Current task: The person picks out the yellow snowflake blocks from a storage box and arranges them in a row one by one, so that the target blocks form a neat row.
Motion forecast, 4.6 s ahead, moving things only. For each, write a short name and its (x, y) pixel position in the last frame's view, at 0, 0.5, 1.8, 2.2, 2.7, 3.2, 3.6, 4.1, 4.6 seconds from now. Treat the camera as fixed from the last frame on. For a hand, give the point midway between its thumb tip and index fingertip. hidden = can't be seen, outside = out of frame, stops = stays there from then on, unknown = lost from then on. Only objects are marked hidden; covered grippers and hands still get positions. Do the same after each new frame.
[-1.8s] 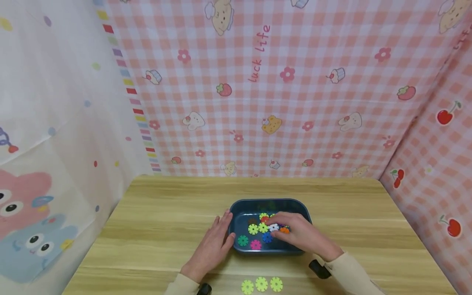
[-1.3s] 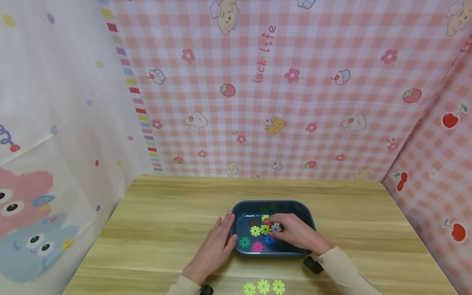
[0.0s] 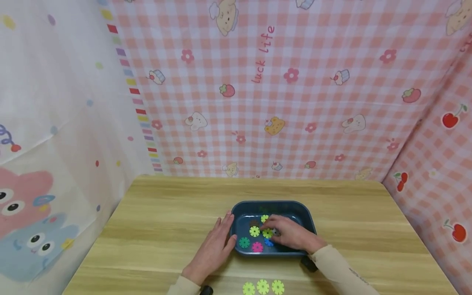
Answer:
yellow snowflake block: (268, 234) (269, 234) (276, 230) (278, 234) (284, 247) (289, 262) (290, 278) (292, 285) (292, 285)
right hand: (262, 230) (263, 230) (270, 228) (272, 232) (279, 244) (282, 260) (282, 275) (285, 280) (285, 279)

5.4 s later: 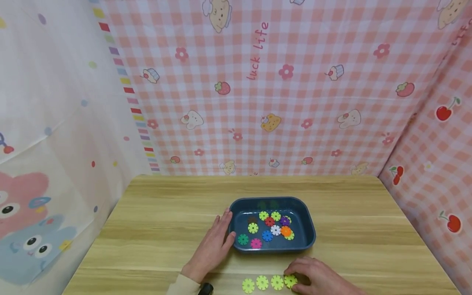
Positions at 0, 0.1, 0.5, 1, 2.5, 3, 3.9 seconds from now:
right hand: (283, 276) (284, 276) (283, 276) (284, 276) (262, 231) (253, 225) (252, 228)

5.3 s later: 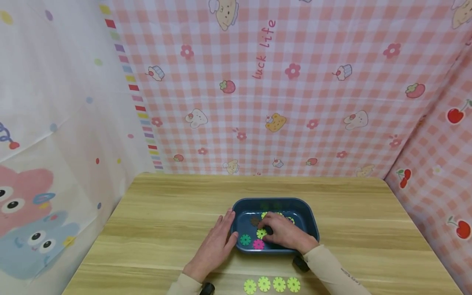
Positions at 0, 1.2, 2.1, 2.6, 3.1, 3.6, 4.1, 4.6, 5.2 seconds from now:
yellow snowflake block: (262, 234) (263, 234) (267, 227) (272, 228) (278, 231) (285, 236) (294, 244) (300, 251) (306, 259)
right hand: (258, 230) (258, 232) (261, 225) (267, 226) (272, 228) (279, 233) (287, 240) (293, 247) (298, 255)

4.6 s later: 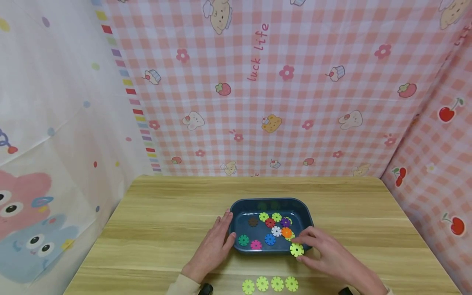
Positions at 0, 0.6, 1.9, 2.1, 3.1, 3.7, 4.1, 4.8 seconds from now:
yellow snowflake block: (296, 250) (302, 258) (307, 274) (307, 277) (306, 281) stops
right hand: (290, 247) (295, 254) (298, 270) (298, 273) (296, 274) (281, 233) (270, 212) (259, 212)

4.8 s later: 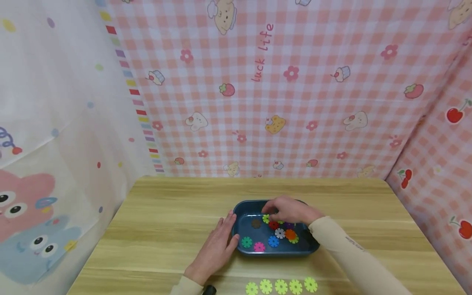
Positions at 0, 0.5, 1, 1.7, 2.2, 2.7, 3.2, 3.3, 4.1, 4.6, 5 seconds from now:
yellow snowflake block: (266, 219) (263, 221) (261, 222) (261, 226) (262, 228) (262, 222) (262, 216) (262, 216) (274, 216) (283, 218) (290, 223)
right hand: (263, 214) (260, 219) (259, 218) (257, 223) (258, 226) (257, 221) (258, 215) (258, 214) (269, 214) (277, 215) (284, 220)

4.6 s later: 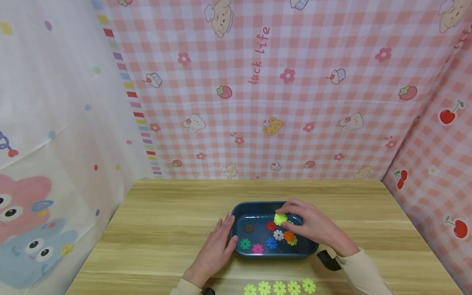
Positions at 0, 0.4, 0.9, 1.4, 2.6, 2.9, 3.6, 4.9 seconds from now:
yellow snowflake block: (280, 219) (287, 223) (296, 231) (305, 238) (317, 258) (320, 262) (323, 269) (325, 283)
right hand: (275, 216) (281, 221) (290, 228) (297, 236) (309, 255) (313, 258) (316, 266) (319, 267)

